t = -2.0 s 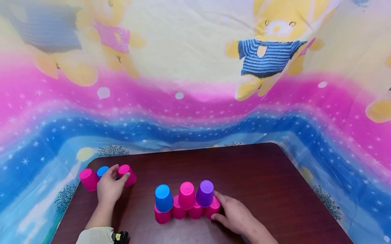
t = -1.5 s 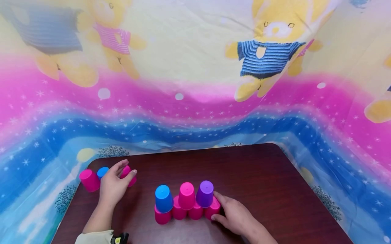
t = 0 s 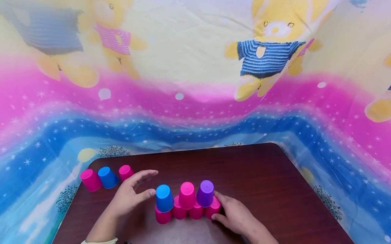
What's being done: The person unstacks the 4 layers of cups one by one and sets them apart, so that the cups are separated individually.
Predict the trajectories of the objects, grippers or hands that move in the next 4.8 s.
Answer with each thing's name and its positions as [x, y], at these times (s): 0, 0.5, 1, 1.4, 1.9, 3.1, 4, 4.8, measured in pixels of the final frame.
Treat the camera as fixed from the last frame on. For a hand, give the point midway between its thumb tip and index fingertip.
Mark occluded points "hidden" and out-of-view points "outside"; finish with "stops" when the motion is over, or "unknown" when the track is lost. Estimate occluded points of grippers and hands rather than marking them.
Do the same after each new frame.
blue plastic cup: [164, 198] [164, 198] [164, 198] [164, 198] [161, 195] [141, 190] [127, 194] [114, 195]
left hand: [156, 182] [163, 189] [167, 192] [167, 194] [163, 191] [142, 185] [127, 187] [113, 189]

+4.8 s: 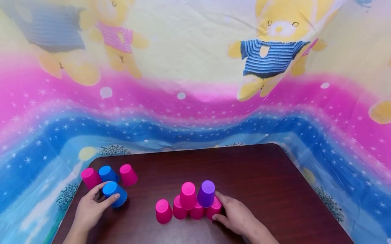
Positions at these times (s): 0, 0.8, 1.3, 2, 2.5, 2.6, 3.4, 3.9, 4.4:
blue plastic cup: [114, 194] [98, 195] [94, 196] stops
left hand: [113, 188] [96, 189] [91, 189] unknown

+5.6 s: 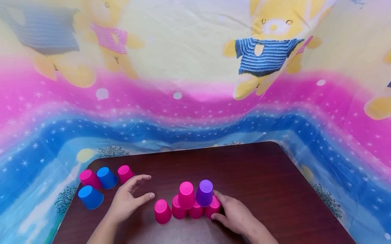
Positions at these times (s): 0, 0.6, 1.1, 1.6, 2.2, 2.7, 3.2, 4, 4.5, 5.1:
pink plastic cup: [186, 195] [186, 195] [186, 195] [186, 195] [187, 194] [184, 193] [174, 187] [152, 184] [139, 186] [127, 188]
left hand: [152, 186] [165, 190] [174, 192] [183, 192] [188, 193] [186, 192] [174, 185] [150, 181] [136, 183] [124, 185]

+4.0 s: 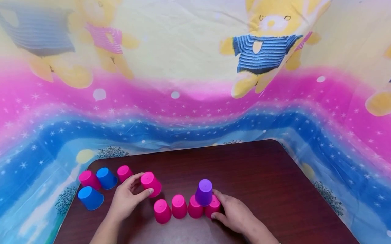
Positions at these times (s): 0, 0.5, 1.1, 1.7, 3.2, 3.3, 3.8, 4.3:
pink plastic cup: [151, 184] [138, 186] [127, 188] [120, 189] [117, 190] stops
left hand: [149, 181] [135, 183] [123, 185] [116, 187] [112, 186] [112, 184] [113, 178] [126, 176]

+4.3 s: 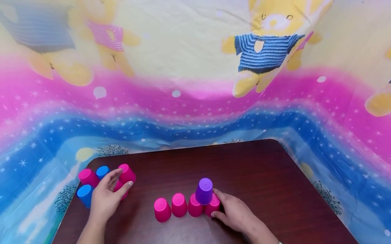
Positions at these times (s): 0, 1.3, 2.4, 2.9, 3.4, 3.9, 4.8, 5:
purple plastic cup: [204, 191] [204, 191] [204, 191] [205, 190] [205, 190] [199, 188] [187, 183] [183, 182]
left hand: [126, 175] [174, 184] [204, 190] [208, 189] [209, 190] [203, 187] [190, 181] [185, 180]

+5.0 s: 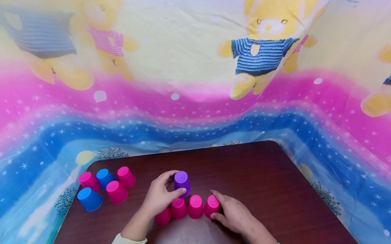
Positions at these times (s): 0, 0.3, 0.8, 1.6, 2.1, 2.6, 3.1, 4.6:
purple plastic cup: [182, 184] [177, 183] [167, 181] [153, 183] [147, 185] [142, 187] [139, 188] [135, 191]
left hand: [184, 182] [178, 180] [168, 178] [152, 180] [145, 181] [141, 183] [137, 185] [134, 189]

